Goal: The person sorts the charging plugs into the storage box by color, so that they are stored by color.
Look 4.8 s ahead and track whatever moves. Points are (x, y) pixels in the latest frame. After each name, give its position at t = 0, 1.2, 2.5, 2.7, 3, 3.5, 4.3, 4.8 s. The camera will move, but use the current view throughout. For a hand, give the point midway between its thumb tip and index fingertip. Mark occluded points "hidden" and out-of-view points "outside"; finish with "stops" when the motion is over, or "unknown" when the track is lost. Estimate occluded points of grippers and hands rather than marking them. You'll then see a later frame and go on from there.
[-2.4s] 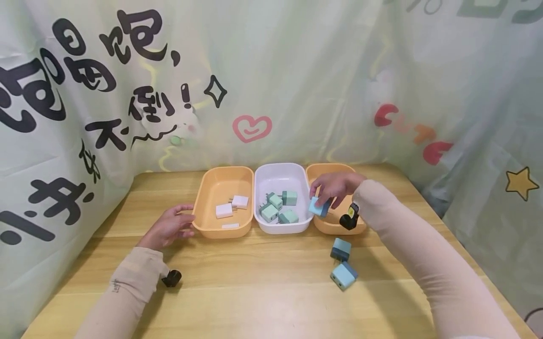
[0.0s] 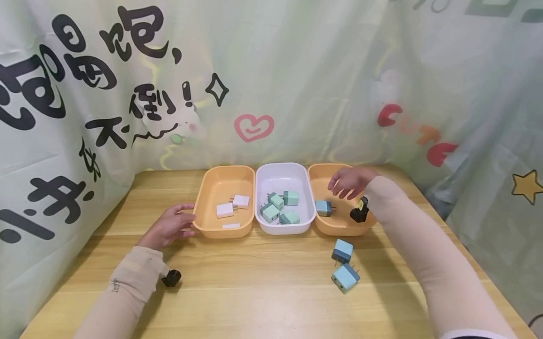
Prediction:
blue charging plug: (343, 251) (343, 251) (343, 251) (341, 253) (339, 256) (336, 257) (335, 253) (331, 243)
right hand: (336, 191) (336, 212) (346, 244) (344, 247) (340, 255) (338, 258) (336, 252) (333, 240)

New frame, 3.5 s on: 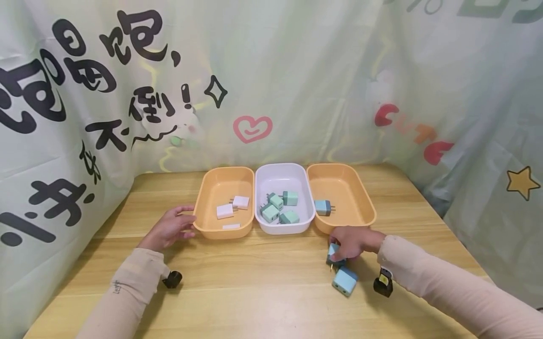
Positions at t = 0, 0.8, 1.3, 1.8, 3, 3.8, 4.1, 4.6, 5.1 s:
blue charging plug: (336, 255) (334, 252) (331, 242) (330, 227) (332, 196) (332, 189) (322, 191) stops
right hand: (338, 257) (335, 250) (332, 239) (330, 223) (333, 193) (335, 185) (337, 184) (338, 185) (341, 187)

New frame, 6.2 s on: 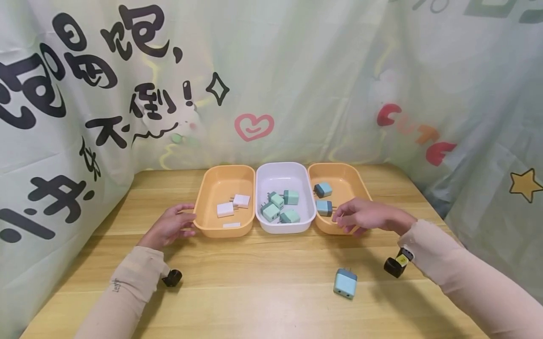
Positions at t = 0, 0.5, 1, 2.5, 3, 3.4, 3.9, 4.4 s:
blue charging plug: (345, 283) (345, 283) (344, 285) (340, 262) (339, 249) (340, 236) (341, 220) (342, 209)
right hand: (341, 224) (342, 251) (344, 270) (344, 259) (344, 245) (346, 233) (345, 216) (347, 205)

